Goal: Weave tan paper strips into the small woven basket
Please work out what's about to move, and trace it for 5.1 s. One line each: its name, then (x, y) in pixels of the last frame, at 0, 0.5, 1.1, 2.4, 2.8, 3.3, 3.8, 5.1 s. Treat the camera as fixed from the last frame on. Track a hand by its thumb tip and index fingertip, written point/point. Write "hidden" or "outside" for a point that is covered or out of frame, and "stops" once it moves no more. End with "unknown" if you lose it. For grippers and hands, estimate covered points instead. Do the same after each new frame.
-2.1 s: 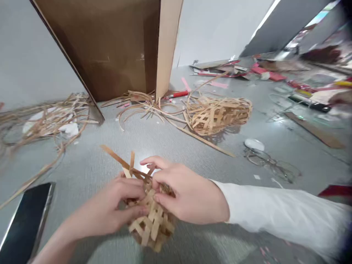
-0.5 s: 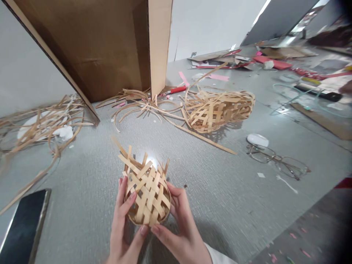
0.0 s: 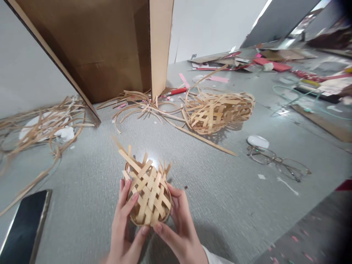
small round woven tan paper basket: (147, 194) (143, 200) (147, 203) (145, 203) (144, 211) (145, 213) (146, 212) (149, 210)
left hand: (142, 216)/(136, 194) (140, 217)/(135, 202) (140, 221)/(148, 214) (133, 215)/(130, 196) (137, 215)/(136, 203) (138, 214)/(137, 197) (140, 217)/(136, 195) (145, 197)/(152, 194)
right hand: (158, 224)/(162, 190) (157, 229)/(164, 189) (158, 225)/(165, 197) (158, 223)/(165, 190) (155, 193)/(149, 190) (148, 191)/(147, 196) (154, 191)/(153, 196) (160, 192)/(157, 200)

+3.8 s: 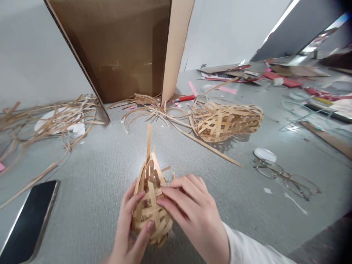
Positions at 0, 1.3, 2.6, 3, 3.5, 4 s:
left hand: (145, 216)/(143, 193) (152, 195)/(159, 193) (140, 191)/(135, 176) (150, 200)/(140, 179) (140, 185)/(147, 178) (150, 196)/(152, 188)
right hand: (162, 190)/(161, 196) (166, 193)/(164, 199) (160, 193)/(152, 198) (150, 209)/(152, 201) (166, 195)/(164, 196) (147, 193)/(155, 195)

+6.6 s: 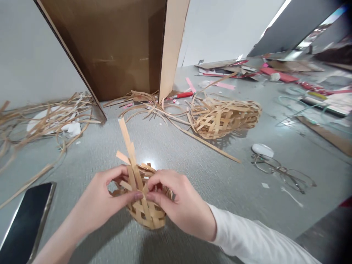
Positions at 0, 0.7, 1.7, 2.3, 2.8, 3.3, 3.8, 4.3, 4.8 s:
small round woven tan paper basket: (144, 197) (144, 197) (143, 190) (147, 187) (147, 187) (150, 186) (142, 190) stops
left hand: (141, 191)/(139, 184) (147, 195)/(146, 185) (131, 185)/(128, 172) (137, 182)/(136, 165) (138, 182)/(137, 170) (135, 177)/(137, 172) (133, 173)/(135, 169) (130, 176)/(135, 173) (134, 175)/(138, 172)
right hand: (146, 194)/(147, 198) (150, 189)/(149, 196) (141, 184)/(136, 182) (138, 177)/(137, 171) (140, 174)/(136, 170) (143, 173)/(141, 169) (139, 178)/(141, 170) (141, 177)/(134, 168) (141, 175)/(133, 167)

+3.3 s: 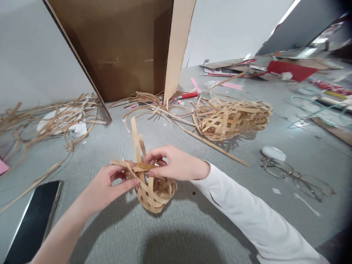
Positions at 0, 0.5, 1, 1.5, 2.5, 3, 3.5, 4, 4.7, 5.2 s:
small round woven tan paper basket: (154, 187) (147, 191) (149, 191) (148, 190) (147, 190) (148, 191) (147, 195) (149, 187) (147, 189) (149, 190)
left hand: (139, 178)/(142, 173) (137, 173)/(139, 170) (135, 177)/(139, 174) (139, 176)/(143, 173) (132, 163)/(133, 165) (136, 190)/(142, 180) (149, 213)/(147, 192) (144, 204)/(152, 185) (141, 203)/(147, 182) (149, 208)/(153, 187)
right hand: (148, 174)/(145, 170) (144, 179)/(145, 171) (145, 178)/(138, 168) (146, 176)/(138, 168) (138, 181)/(144, 167) (140, 170)/(145, 163) (141, 179)/(148, 170) (154, 180)/(148, 165) (151, 177)/(150, 169) (151, 182)/(149, 162)

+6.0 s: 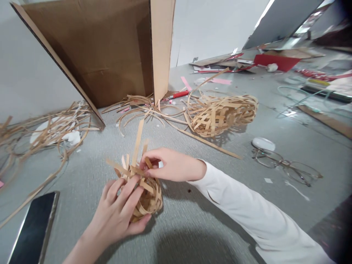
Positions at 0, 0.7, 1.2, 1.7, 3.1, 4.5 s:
small round woven tan paper basket: (141, 192) (140, 193) (144, 193) (142, 194) (143, 195) (147, 200)
left hand: (145, 206)/(144, 190) (142, 207)/(142, 198) (146, 212)/(145, 205) (146, 214)/(143, 208) (143, 211)/(135, 184) (154, 212)/(147, 196)
right hand: (145, 173)/(142, 174) (144, 177)/(142, 169) (147, 180)/(148, 180) (145, 187)/(142, 184) (138, 178)/(136, 174) (140, 190)/(136, 185)

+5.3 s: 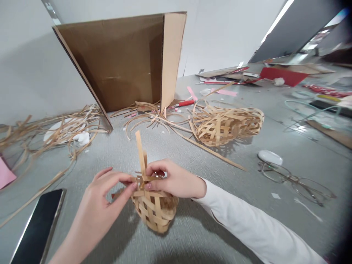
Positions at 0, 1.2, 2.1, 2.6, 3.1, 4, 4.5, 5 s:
small round woven tan paper basket: (155, 204) (154, 210) (150, 212) (145, 195) (145, 205) (142, 192) (140, 197) (141, 200)
left hand: (135, 184)/(133, 186) (138, 192)/(131, 201) (137, 183)/(134, 187) (132, 173)/(130, 171) (139, 184)/(137, 180) (142, 209)/(137, 190) (139, 213)/(133, 193) (138, 214)/(138, 199)
right hand: (143, 190)/(149, 185) (144, 196)/(151, 190) (149, 187)/(141, 183) (151, 172)/(146, 171) (150, 217)/(151, 177) (156, 207)/(158, 178) (153, 214)/(147, 194) (151, 216)/(147, 200)

